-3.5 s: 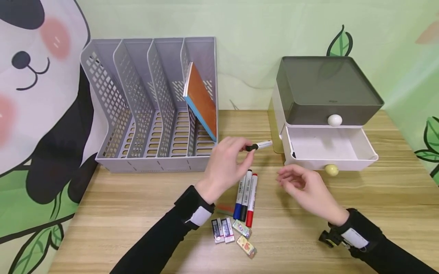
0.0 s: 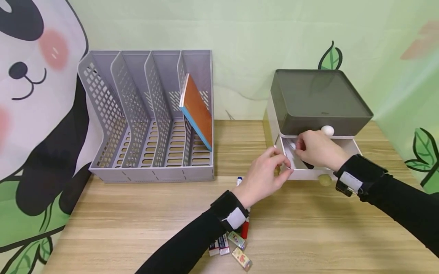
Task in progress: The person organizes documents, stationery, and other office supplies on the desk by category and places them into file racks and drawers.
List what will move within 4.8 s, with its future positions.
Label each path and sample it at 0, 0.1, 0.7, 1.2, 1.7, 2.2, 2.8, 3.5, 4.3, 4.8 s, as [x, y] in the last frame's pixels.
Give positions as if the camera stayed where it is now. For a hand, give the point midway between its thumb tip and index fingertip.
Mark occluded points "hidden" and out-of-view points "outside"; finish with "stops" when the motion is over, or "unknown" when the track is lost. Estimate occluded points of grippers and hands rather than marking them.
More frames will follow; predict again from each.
white marker with black cap: [300, 155] [296, 156] [288, 154] stops
white marker with blue cap: [239, 180] [239, 180] [239, 180] [239, 180] [239, 180] [236, 203] [238, 194] [252, 172] [259, 172] [270, 166]
left hand: [282, 167] [282, 167] [275, 162] [245, 168] [232, 186] [234, 194] [236, 186] [247, 166] [252, 164] [252, 153]
right hand: [290, 151] [289, 151] [286, 156] [279, 166] [258, 192] [257, 193] [258, 192] [254, 179] [255, 177] [264, 170]

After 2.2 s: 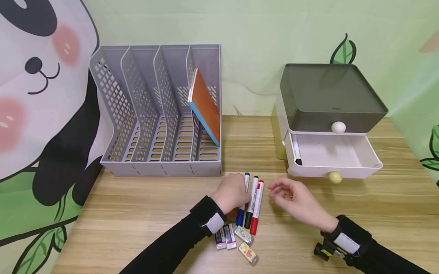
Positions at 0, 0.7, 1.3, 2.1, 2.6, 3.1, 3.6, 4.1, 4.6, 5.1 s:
white marker with blue cap: [244, 199] [245, 190] [260, 169] [268, 169] [278, 163] [307, 157] [325, 158] [327, 156] [323, 153] [320, 153]
left hand: [241, 190] [244, 182] [255, 162] [260, 160] [260, 149] [273, 152] [287, 161] [291, 162] stops
right hand: [265, 190] [266, 188] [262, 175] [262, 174] [272, 167] [297, 161] [315, 159] [315, 156] [312, 153] [305, 150]

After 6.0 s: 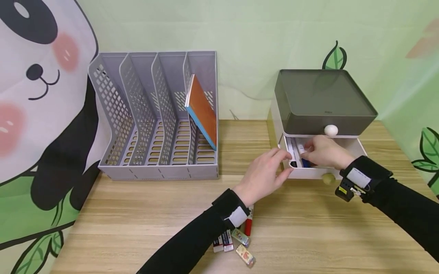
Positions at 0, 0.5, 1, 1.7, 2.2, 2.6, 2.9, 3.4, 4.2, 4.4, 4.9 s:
white marker with black cap and bold print: [240, 209] [240, 209] [240, 209] [240, 209] [240, 209] [242, 206] [241, 204] [241, 192] [253, 163] [255, 161] [267, 156]
left hand: [283, 162] [282, 163] [272, 162] [249, 166] [238, 189] [238, 195] [237, 197] [237, 189] [250, 163] [252, 161] [252, 154]
right hand: [294, 153] [291, 152] [294, 149] [277, 159] [262, 183] [259, 188] [259, 188] [262, 185] [255, 174] [254, 173] [262, 169]

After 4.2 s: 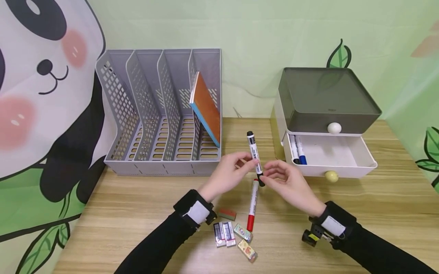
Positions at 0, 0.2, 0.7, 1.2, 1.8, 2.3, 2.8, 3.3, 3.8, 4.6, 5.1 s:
white marker with black cap and bold print: [256, 158] [258, 157] [270, 152] [299, 150] [328, 153] [329, 151] [323, 150] [307, 150] stops
left hand: [253, 160] [255, 158] [255, 151] [259, 154] [267, 157] [268, 158] [269, 159] [282, 160] [287, 160] [275, 160] [252, 167]
right hand: [257, 171] [256, 171] [265, 166] [296, 164] [322, 162] [324, 158] [315, 155] [305, 157] [302, 157] [295, 153] [278, 170]

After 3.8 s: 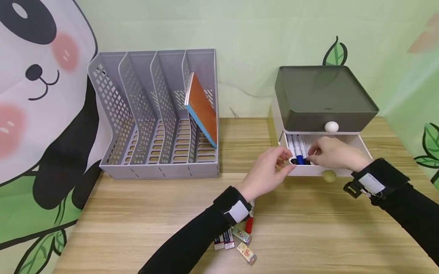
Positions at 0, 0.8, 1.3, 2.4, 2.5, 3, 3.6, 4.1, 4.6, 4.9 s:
white marker with red cap: [250, 215] [250, 215] [250, 215] [250, 215] [250, 215] [249, 208] [257, 198] [261, 194] [258, 190] [263, 184]
left hand: [284, 160] [272, 161] [250, 168] [233, 182] [233, 183] [234, 184] [234, 184] [242, 166] [249, 159] [252, 151]
right hand: [299, 157] [292, 153] [276, 171] [250, 194] [248, 194] [244, 192] [250, 193] [251, 184] [254, 179] [257, 177]

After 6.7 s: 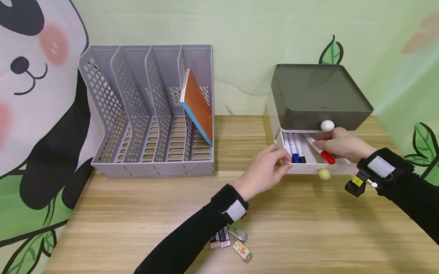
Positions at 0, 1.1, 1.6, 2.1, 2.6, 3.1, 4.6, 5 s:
white marker with red cap: [318, 148] [304, 148] stops
white drawer with yellow knob: [323, 158] [323, 158] [323, 158] [323, 158] [323, 158] [322, 154] [320, 149] [319, 147]
left hand: [283, 163] [282, 161] [282, 158] [286, 155] [285, 155] [279, 155] [279, 158] [277, 155]
right hand: [305, 145] [299, 149] [301, 144] [304, 156] [308, 173] [310, 170] [311, 162] [310, 159]

